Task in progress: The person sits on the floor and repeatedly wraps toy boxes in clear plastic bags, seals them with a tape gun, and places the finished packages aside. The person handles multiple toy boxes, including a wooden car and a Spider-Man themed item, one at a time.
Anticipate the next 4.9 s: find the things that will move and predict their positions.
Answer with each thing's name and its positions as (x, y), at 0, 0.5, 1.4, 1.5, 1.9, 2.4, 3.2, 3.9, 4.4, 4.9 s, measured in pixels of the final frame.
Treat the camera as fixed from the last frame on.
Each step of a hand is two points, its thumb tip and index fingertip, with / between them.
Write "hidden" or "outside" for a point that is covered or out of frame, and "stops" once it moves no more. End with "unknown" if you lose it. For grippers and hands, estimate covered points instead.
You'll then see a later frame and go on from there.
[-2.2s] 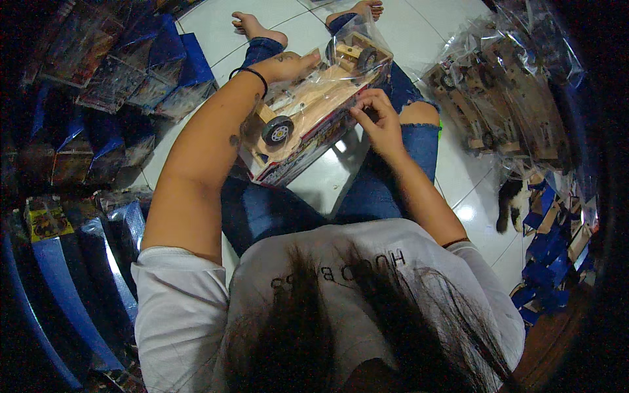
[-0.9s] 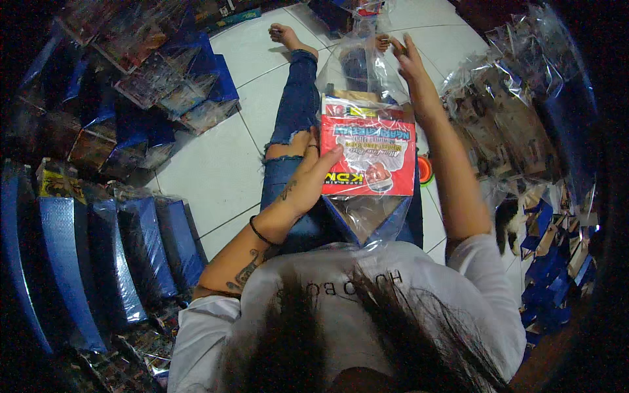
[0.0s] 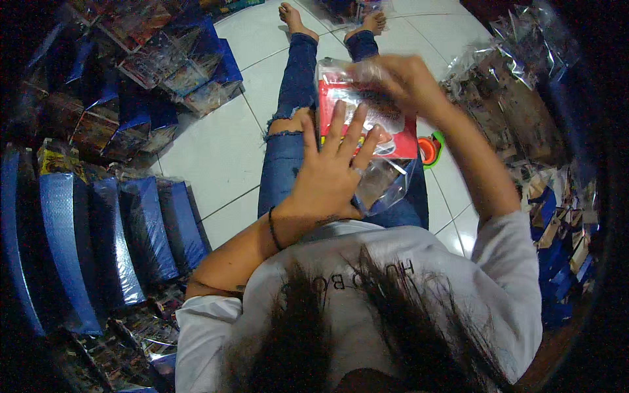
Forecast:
wooden toy truck in clear plastic bag: (368, 128) (369, 117) (372, 115) (370, 114) (359, 102) (359, 106) (359, 98) (345, 56) (367, 104) (373, 102)
green and orange tape dispenser: (429, 149) (429, 149) (328, 80) (329, 79) (452, 61) (305, 80) (432, 147) (433, 154) stops
left hand: (361, 211)/(379, 137) (364, 200)/(387, 118) (376, 187)/(378, 114) (374, 182)/(378, 112) (366, 174)/(367, 107) (378, 178)/(375, 105) (377, 172)/(400, 108) (363, 16)/(332, 27) (345, 100)/(307, 70) (362, 144)/(340, 54)
right hand: (368, 73)/(355, 64) (434, 151)/(438, 136) (339, 77)/(303, 68) (360, 60)/(322, 60) (486, 59)/(464, 18) (344, 68)/(319, 60) (437, 151)/(436, 135) (397, 43)/(398, 43) (405, 44)/(391, 39) (405, 51)/(418, 13)

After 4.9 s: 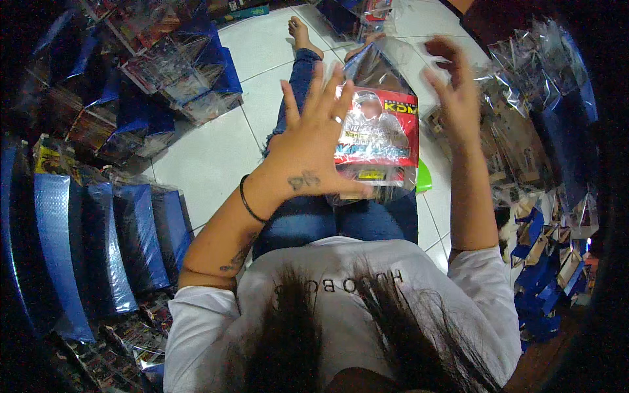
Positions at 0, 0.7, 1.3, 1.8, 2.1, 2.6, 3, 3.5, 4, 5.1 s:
wooden toy truck in clear plastic bag: (374, 130) (372, 140) (374, 152) (371, 138) (365, 139) (363, 110) (336, 139) (294, 94) (293, 122) (294, 139)
green and orange tape dispenser: (423, 178) (421, 166) (304, 125) (462, 134) (444, 158) (429, 177) (433, 188) stops
left hand: (359, 169)/(347, 80) (371, 187)/(383, 139) (374, 180)/(386, 141) (368, 184)/(383, 144) (355, 185)/(374, 146) (423, 193)/(412, 167) (311, 105)/(324, 104) (354, 166)/(378, 140) (294, 145)/(276, 113) (275, 117)/(271, 116)
right hand: (410, 83)/(425, 46) (414, 174)/(429, 161) (339, 142)/(314, 108) (478, 160)/(468, 138) (445, 176)/(434, 163) (430, 169)/(442, 159) (384, 100)/(349, 107) (343, 58)/(327, 69) (314, 99)/(304, 82) (315, 102)/(320, 98)

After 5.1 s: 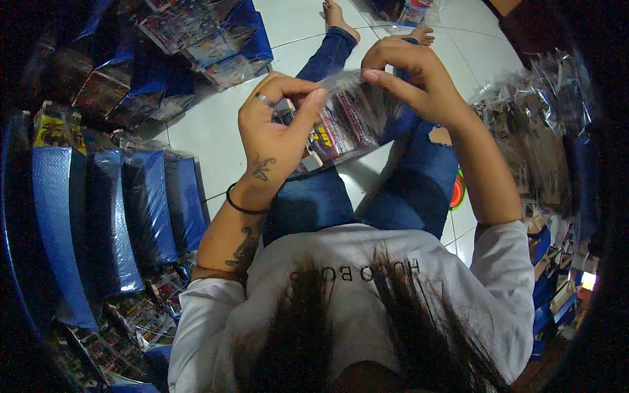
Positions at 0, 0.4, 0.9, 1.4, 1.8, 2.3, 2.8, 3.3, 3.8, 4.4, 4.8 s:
wooden toy truck in clear plastic bag: (342, 120) (339, 122) (328, 122) (325, 122) (327, 121) (327, 124) (325, 123) (331, 125) (327, 121) (326, 127) (338, 119)
left hand: (324, 93)/(318, 90) (327, 84)/(327, 85) (329, 72)/(328, 76) (333, 74)/(328, 75) (335, 82)/(324, 80) (338, 94)/(328, 82) (314, 100)/(302, 91) (340, 93)/(335, 84) (310, 113)/(298, 106) (337, 90)/(335, 92) (334, 106)/(332, 98)
right hand: (369, 82)/(375, 79) (358, 76)/(352, 62) (352, 79)/(341, 59) (351, 79)/(349, 62) (362, 82)/(355, 68) (376, 80)/(371, 68) (361, 91)/(357, 79) (367, 92)/(355, 78) (364, 96)/(358, 84) (363, 98)/(353, 85) (386, 86)/(380, 63)

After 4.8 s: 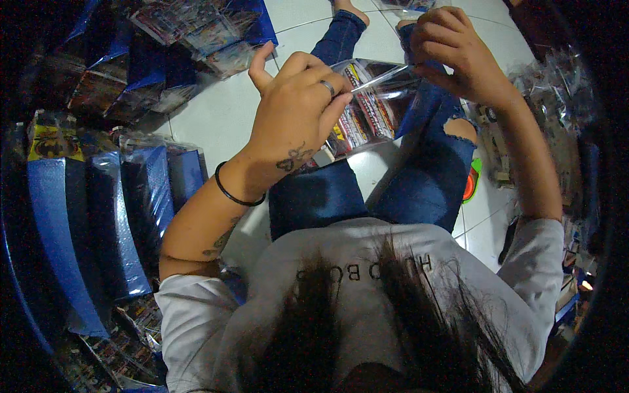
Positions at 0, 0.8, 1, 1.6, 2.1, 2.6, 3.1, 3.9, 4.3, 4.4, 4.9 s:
wooden toy truck in clear plastic bag: (352, 112) (346, 123) (339, 123) (352, 113) (341, 122) (341, 123) (353, 119) (328, 124) (347, 111) (348, 114) (360, 112)
green and orange tape dispenser: (472, 181) (472, 181) (472, 181) (472, 181) (472, 181) (472, 181) (472, 181) (472, 181) (472, 181) (472, 181) (487, 142)
left hand: (347, 98)/(345, 89) (353, 88)/(346, 81) (352, 86)/(352, 89) (349, 100)/(345, 96) (331, 120)/(320, 109) (347, 92)/(339, 89) (349, 113)/(344, 108) (309, 146)/(310, 139) (338, 168)/(343, 127) (339, 170)/(345, 124) (358, 164)/(358, 128)
right hand: (404, 77)/(399, 53) (380, 91)/(371, 75) (378, 95)/(364, 78) (406, 85)/(397, 72) (387, 104)/(377, 91) (377, 104)/(366, 89) (417, 75)/(413, 58) (346, 157)/(330, 137) (352, 157)/(339, 137) (399, 149)/(400, 126) (493, 145)/(490, 141)

